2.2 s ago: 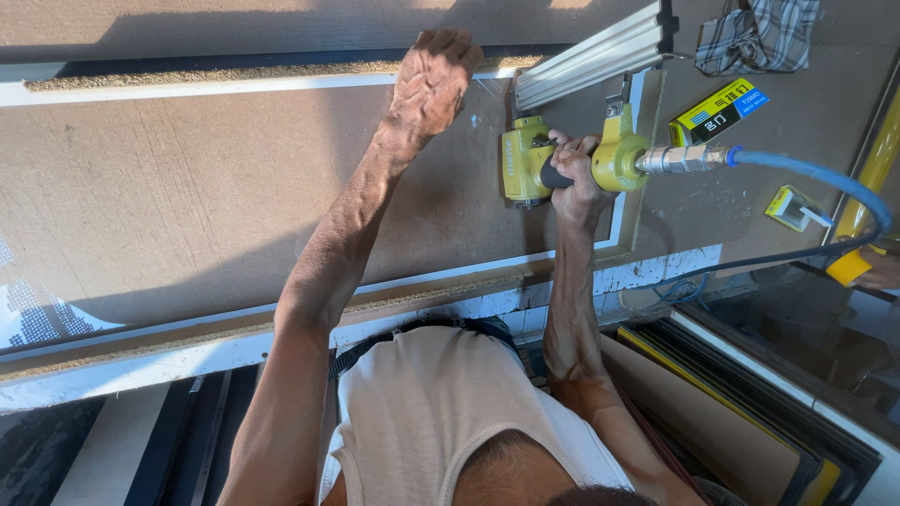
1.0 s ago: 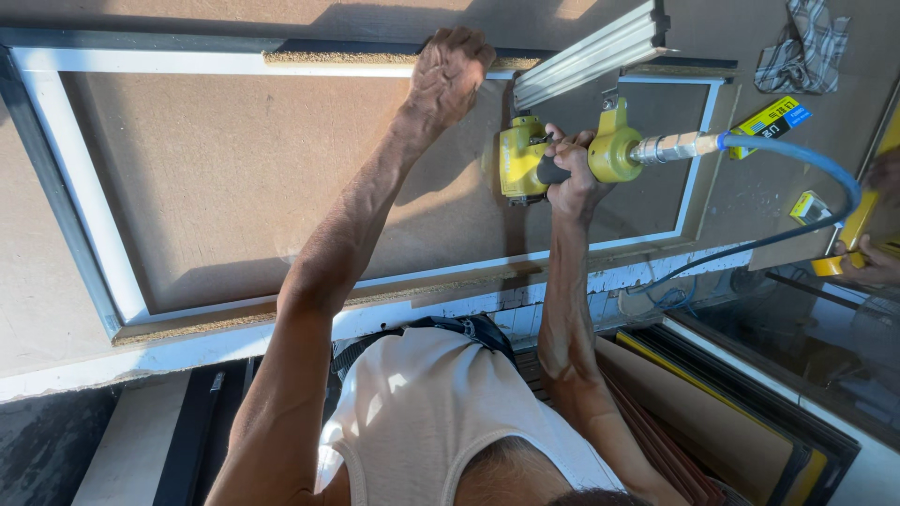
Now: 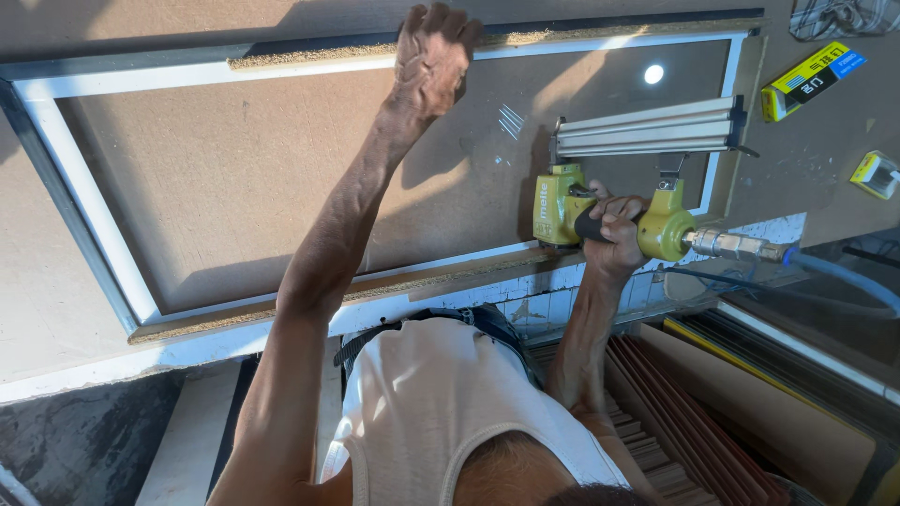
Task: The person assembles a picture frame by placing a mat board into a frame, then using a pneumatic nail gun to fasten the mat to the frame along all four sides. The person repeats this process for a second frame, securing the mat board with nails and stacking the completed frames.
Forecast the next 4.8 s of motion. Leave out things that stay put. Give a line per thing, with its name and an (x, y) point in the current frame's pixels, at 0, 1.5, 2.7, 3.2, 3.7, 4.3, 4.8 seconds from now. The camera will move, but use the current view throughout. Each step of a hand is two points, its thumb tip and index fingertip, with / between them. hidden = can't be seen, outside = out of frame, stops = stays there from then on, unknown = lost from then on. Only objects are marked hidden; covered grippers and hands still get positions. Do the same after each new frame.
yellow pneumatic nail gun: (612, 204) (564, 235) (405, 153) (411, 148) (407, 149) (403, 142) (398, 136)
black glazed picture frame with white mat: (394, 171) (426, 161) (397, 164) stops
short particleboard strip: hidden hidden hidden hidden outside (94, 87) (92, 75)
left hand: (461, 49)/(476, 35) (273, 51)/(269, 32) (312, 80)/(322, 45) outside outside (153, 83)/(169, 73) (165, 59)/(180, 45)
right hand: (611, 221)/(625, 216) (561, 249)/(575, 242) (404, 161)/(414, 148) (404, 155)/(416, 152) (402, 154)/(413, 151) (404, 149)/(415, 136) (398, 145)/(409, 120)

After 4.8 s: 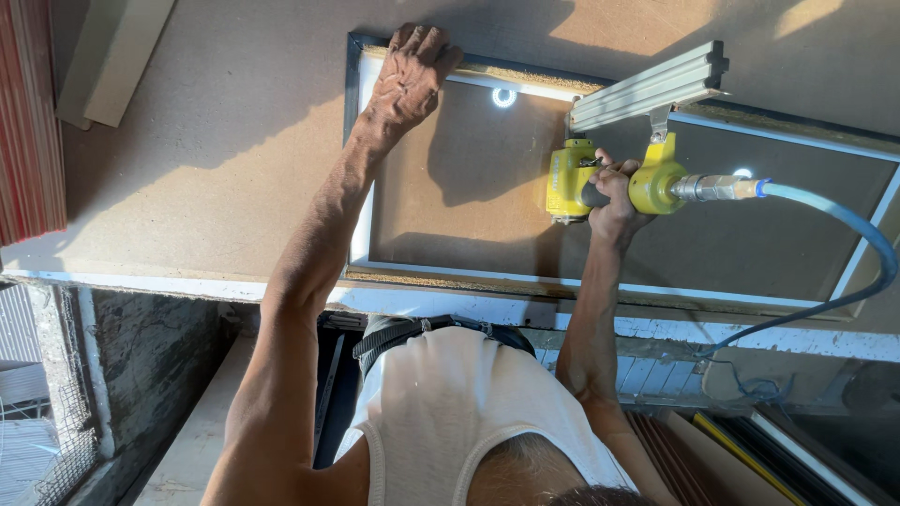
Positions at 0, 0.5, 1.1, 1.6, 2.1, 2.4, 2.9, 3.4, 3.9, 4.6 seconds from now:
yellow pneumatic nail gun: (613, 171) (547, 171) (543, 176) (502, 174) (487, 161) (488, 166) (517, 157) (519, 126) (469, 117) (482, 113)
short particleboard strip: (443, 66) (439, 69) (437, 72) (441, 67) (394, 56) (402, 56) (378, 67) stops
short particleboard strip: (132, 49) (132, 49) (132, 49) (132, 49) (132, 49) (132, 49) (132, 49) (156, 48) (235, 191) (341, 143)
left hand: (434, 63)/(452, 55) (452, 85)/(470, 61) (467, 106)/(483, 73) (447, 97)/(458, 75) (419, 80)/(437, 65) (423, 81)/(439, 68) (389, 46)/(377, 12) (196, 66)/(165, 27) (231, 157)/(196, 131) (359, 143)/(338, 130)
right hand: (610, 178)/(629, 161) (544, 179)/(560, 169) (540, 184)/(555, 172) (498, 186)/(512, 173) (485, 171)/(500, 154) (484, 175)/(500, 162) (516, 164)/(529, 149) (515, 130)/(524, 116) (466, 125)/(471, 94) (480, 126)/(483, 110)

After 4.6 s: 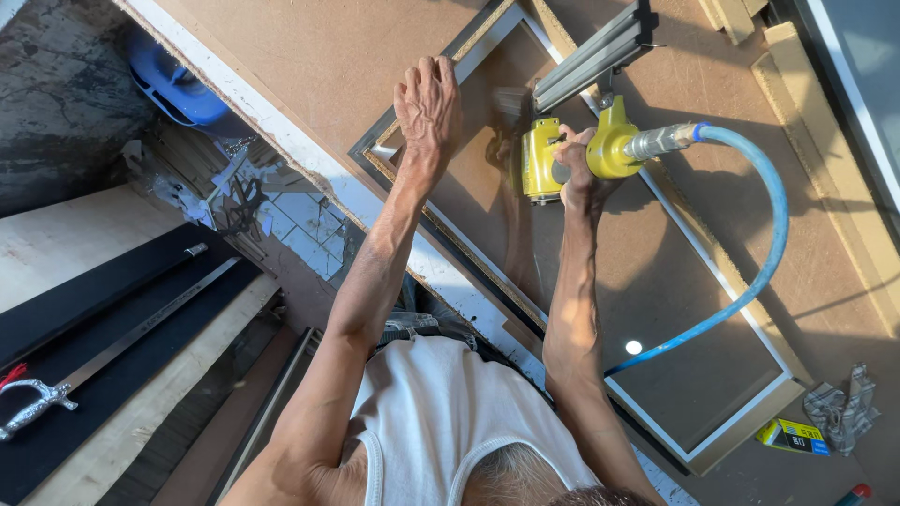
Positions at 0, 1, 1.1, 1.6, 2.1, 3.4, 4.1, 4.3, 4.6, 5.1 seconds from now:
yellow pneumatic nail gun: (579, 138) (582, 93) (581, 80) (580, 71) (533, 119) (564, 218) outside outside (731, 492) (731, 492)
black glazed picture frame with white mat: (584, 239) (584, 239) (584, 239) (584, 239) (584, 239) (576, 220) (632, 303) (643, 310) (644, 313) (594, 284)
left hand: (444, 92)/(437, 66) (443, 103)/(440, 73) (444, 105)/(442, 73) (445, 103)/(444, 74) (450, 114)/(440, 76) (397, 130)/(397, 103) (368, 80)/(385, 81) (383, 85)/(394, 82) (460, 80)/(468, 26) (618, 167)/(630, 152)
right hand: (569, 147)/(582, 136) (582, 112)/(591, 107) (580, 97)/(590, 100) (584, 87)/(594, 92) (534, 146)/(546, 152) (555, 240)/(560, 235) outside outside (731, 503)/(719, 495) (546, 414)/(544, 405)

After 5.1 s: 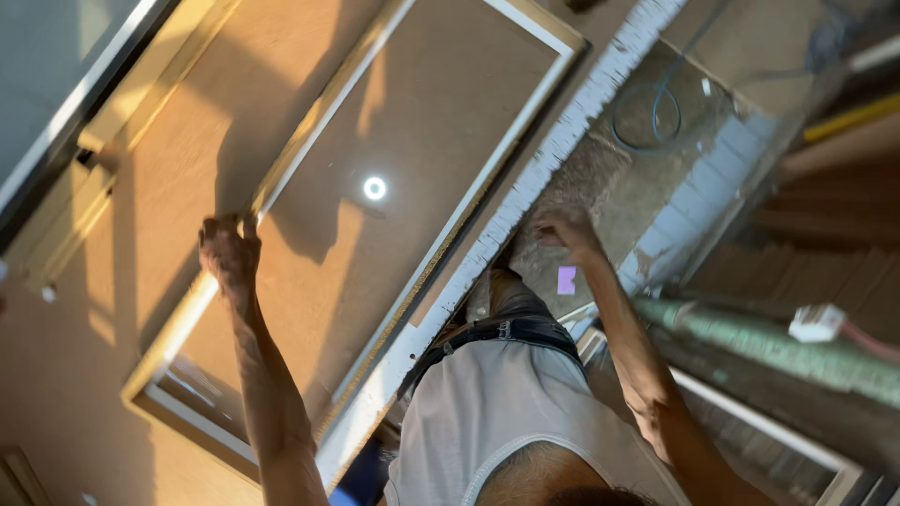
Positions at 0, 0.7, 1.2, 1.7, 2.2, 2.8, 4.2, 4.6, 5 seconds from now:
black glazed picture frame with white mat: (359, 225) (435, 225) (446, 214) (505, 144) (658, 151) (643, 382) (664, 455) (676, 455) (676, 455)
left hand: (257, 212)/(238, 208) (308, 259)/(309, 275) (341, 354)/(351, 371) (491, 296)/(463, 286) (629, 167)/(620, 158) (734, 280)/(688, 296) (760, 406)/(721, 407) (724, 372)/(707, 365) (572, 317)/(567, 318)
right hand: (538, 208)/(533, 208) (527, 228)/(501, 244) (568, 183)/(540, 200) (649, 150)/(632, 152) (775, 256)/(751, 240) (656, 497)/(664, 480) outside outside/(619, 500) (609, 365)/(605, 367)

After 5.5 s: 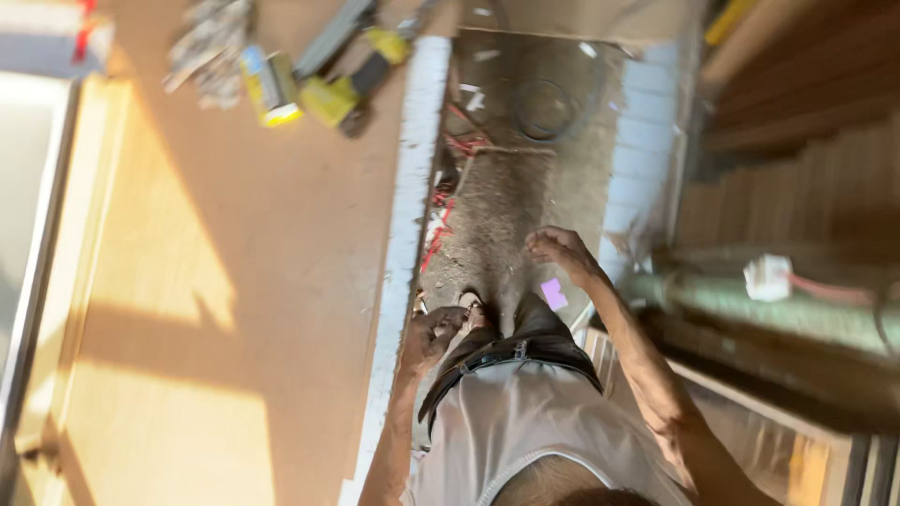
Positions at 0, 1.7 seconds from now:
left hand: (451, 328)/(460, 317) (293, 332)/(285, 339)
right hand: (532, 242)/(524, 240) (79, 76)/(71, 71)

